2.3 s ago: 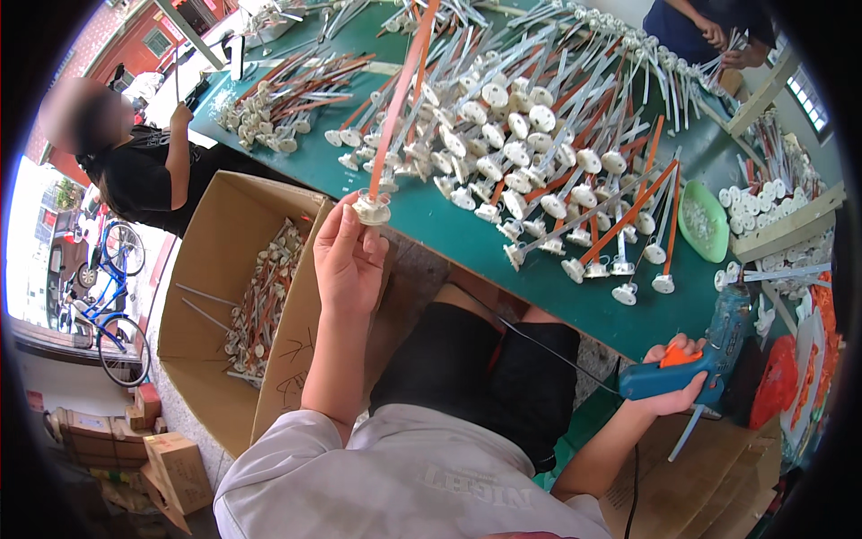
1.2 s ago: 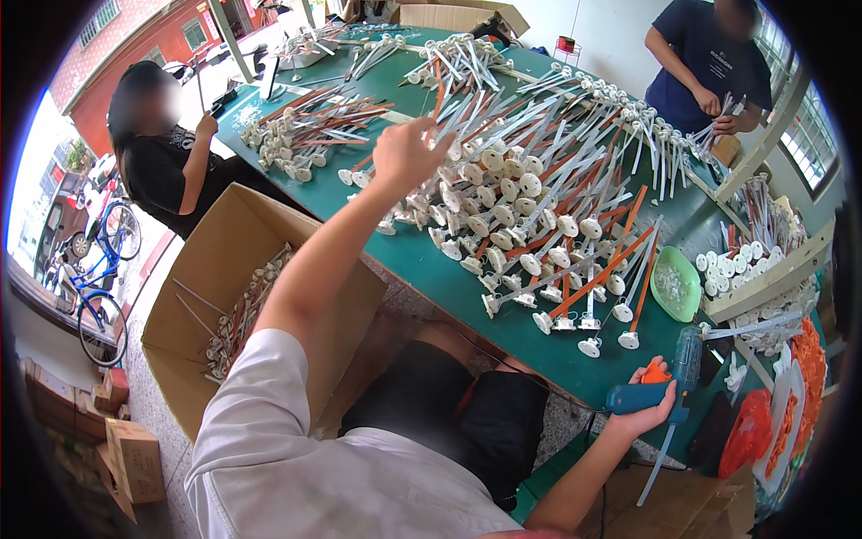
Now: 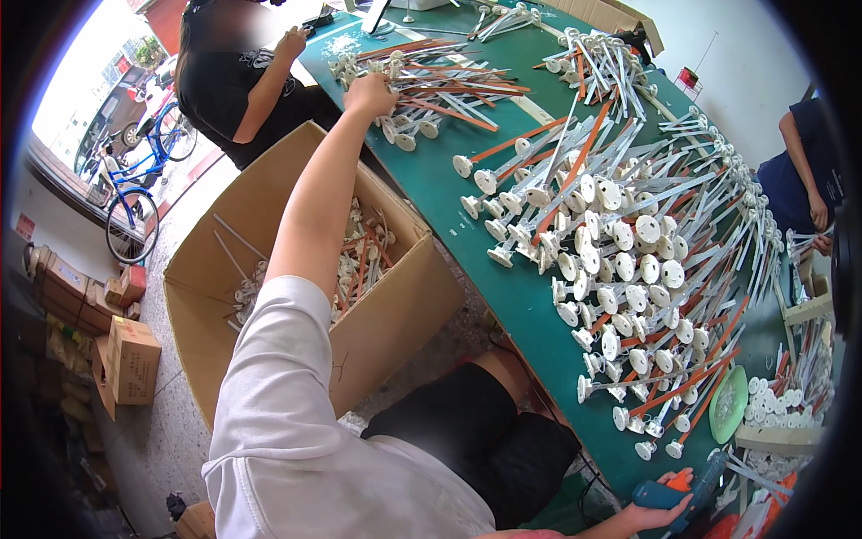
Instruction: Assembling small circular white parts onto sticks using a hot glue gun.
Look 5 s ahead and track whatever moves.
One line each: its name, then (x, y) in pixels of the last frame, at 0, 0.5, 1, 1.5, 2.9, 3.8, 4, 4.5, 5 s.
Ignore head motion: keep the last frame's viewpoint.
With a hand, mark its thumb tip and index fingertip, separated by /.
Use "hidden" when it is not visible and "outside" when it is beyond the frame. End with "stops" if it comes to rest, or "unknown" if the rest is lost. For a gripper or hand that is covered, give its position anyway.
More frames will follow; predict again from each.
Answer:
teal hot glue gun: (694, 490) (692, 485) (675, 513) (573, 518) (555, 507) stops
orange-backed LED strip with white round base: hidden (419, 78) (655, 302) (631, 444) (618, 456) (617, 452) stops
left hand: (401, 97)/(391, 81) (406, 78)/(397, 62) (573, 323)/(574, 270) (540, 448)/(557, 427) (528, 454)/(554, 436) (529, 453)/(553, 406) (526, 443)/(552, 412) (526, 438)/(556, 414) (528, 430)/(560, 416)
right hand: (695, 493)/(696, 472) (694, 488)/(694, 467) (669, 518)/(674, 499) outside/(548, 525) (523, 536)/(540, 511) (521, 537)/(533, 516) stops

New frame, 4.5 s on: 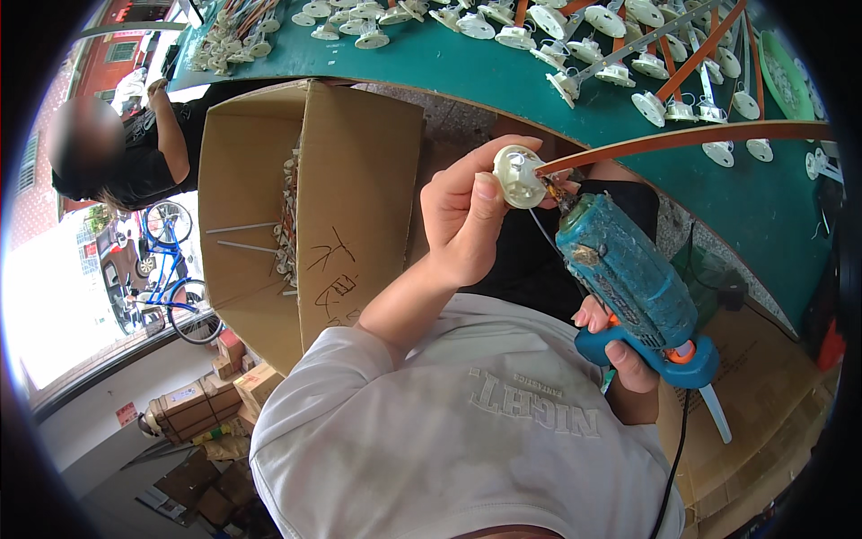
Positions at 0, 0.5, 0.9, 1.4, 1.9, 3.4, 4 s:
teal hot glue gun: (632, 287) (633, 286) (634, 284) (627, 282) (736, 263) (799, 215) (802, 217)
orange-backed LED strip with white round base: (653, 141) (652, 138) (654, 138) (655, 120) (539, 20) hidden hidden
left hand: (480, 182)/(535, 140) (478, 170)/(537, 136) (477, 168)/(539, 136) (481, 170)/(528, 129) (461, 107)/(442, 66) (631, 153)/(628, 158) (553, 533)/outside
right hand: (605, 346)/(608, 312) (606, 343)/(608, 312) (609, 343)/(613, 306) (598, 343)/(602, 312) (700, 311)/(708, 257) (802, 235)/(793, 211) (811, 231)/(805, 205)

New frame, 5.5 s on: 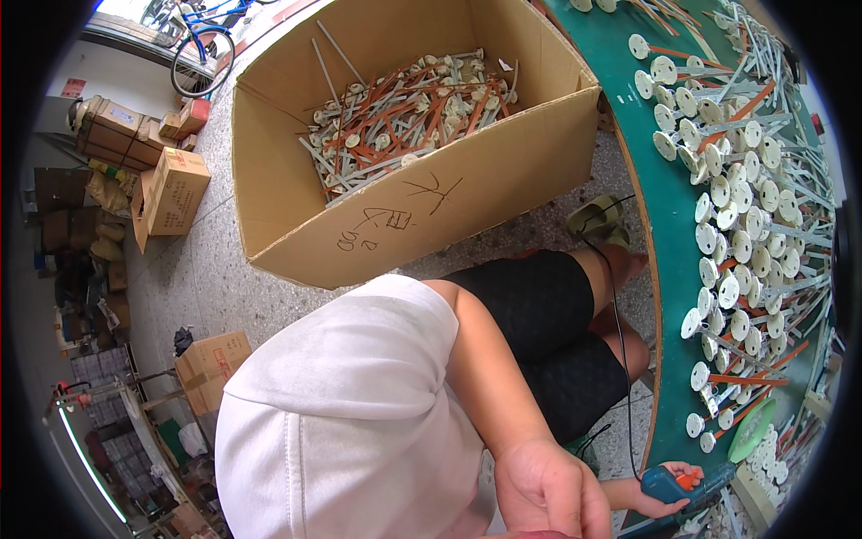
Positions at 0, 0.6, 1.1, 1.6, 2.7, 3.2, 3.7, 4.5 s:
teal hot glue gun: (691, 486) (709, 476) (701, 476) (703, 474) (704, 472) (704, 475) stops
left hand: outside outside (433, 300)/(455, 283) (335, 160)/(332, 159) (337, 179)/(333, 179) (336, 178)/(335, 178) (335, 171)/(334, 175) (333, 156)/(333, 158)
right hand: (690, 496)/(700, 482) (713, 479)/(718, 462) (713, 487)/(712, 471) (705, 450)/(696, 455) (704, 450)/(701, 456) (687, 479)/(687, 483) (681, 496)/(683, 498) (679, 505)/(684, 505)

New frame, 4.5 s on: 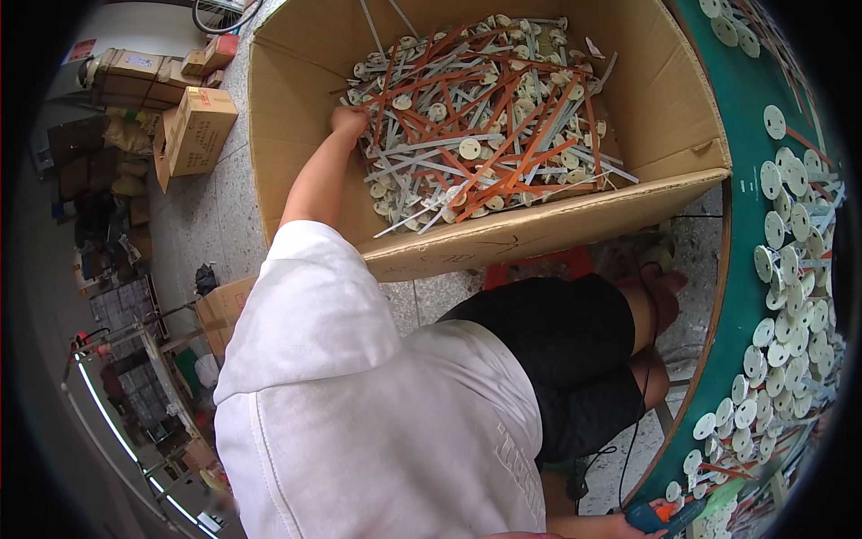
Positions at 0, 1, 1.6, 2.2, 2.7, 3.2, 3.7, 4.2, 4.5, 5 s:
teal hot glue gun: (669, 517) (670, 514) (672, 513) (671, 513) (670, 514) (667, 515) (660, 520) (660, 515) (654, 532) (649, 522)
small white wire scraps: (353, 113) (383, 16) (363, 92) hidden hidden hidden (423, 66) (600, 46) (814, 402) (781, 462)
left hand: (374, 112)/(373, 114) (373, 18)/(376, 18) (367, 100)/(367, 93) (384, 108)/(383, 104) (390, 113)/(393, 107) (388, 110)/(387, 105) (430, 72)/(422, 79) (607, 52)/(601, 59) (808, 418)/(806, 397) (785, 459)/(783, 455)
right hand: (642, 533)/(646, 533) (655, 537)/(664, 533) (667, 533)/(676, 523) (673, 516)/(683, 518) (675, 515)/(680, 516) (673, 501)/(674, 505) (662, 529)/(671, 511) (655, 521)/(664, 509) (647, 529)/(661, 522) (648, 519)/(659, 511)

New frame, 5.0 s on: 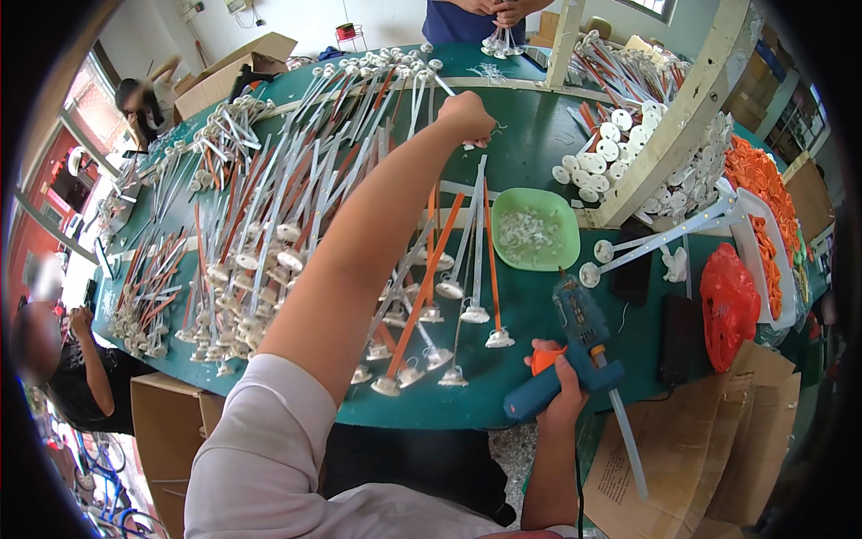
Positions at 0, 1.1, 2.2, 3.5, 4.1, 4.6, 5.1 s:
teal hot glue gun: (579, 348) (591, 331) hidden hidden hidden hidden hidden
left hand: (488, 125)/(486, 133) (174, 401)/(175, 396) (231, 417)/(227, 412) (230, 415)/(224, 407) (229, 418)/(226, 409) (230, 418)/(230, 411) (231, 417)/(231, 415)
right hand: (564, 359)/(565, 336) (590, 339)/(579, 321) (582, 271)/(571, 263) (590, 276)/(591, 261) (594, 282)/(602, 264) (597, 290)/(609, 270) (605, 301)/(621, 280)

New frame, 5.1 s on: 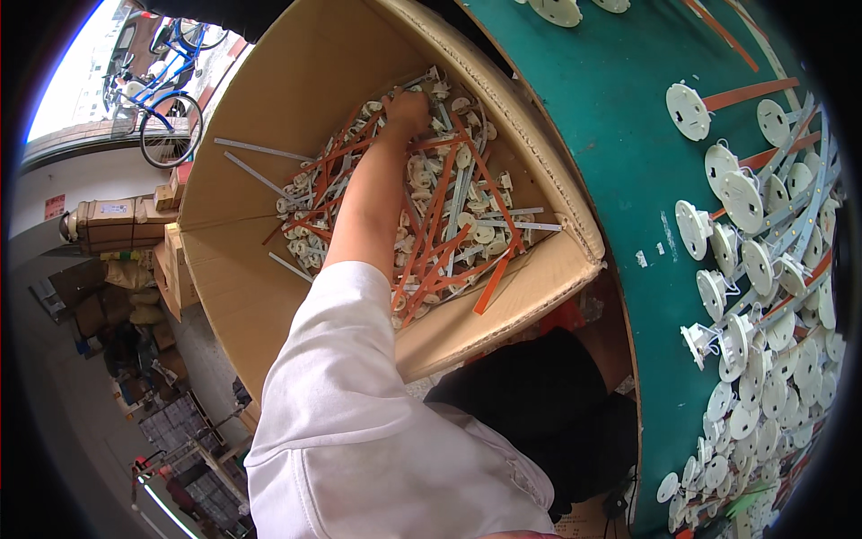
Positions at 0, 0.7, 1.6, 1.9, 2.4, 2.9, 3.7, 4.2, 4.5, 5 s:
teal hot glue gun: hidden (697, 519) outside outside outside outside outside outside outside outside
left hand: (423, 114)/(424, 108) (374, 98)/(376, 93) unknown
right hand: (696, 508)/(705, 511) (691, 516)/(699, 523) outside/(684, 532) outside/(677, 531) outside/(682, 533) outside outside (674, 538)/(687, 536) outside/(679, 538) (626, 527)/(629, 530)

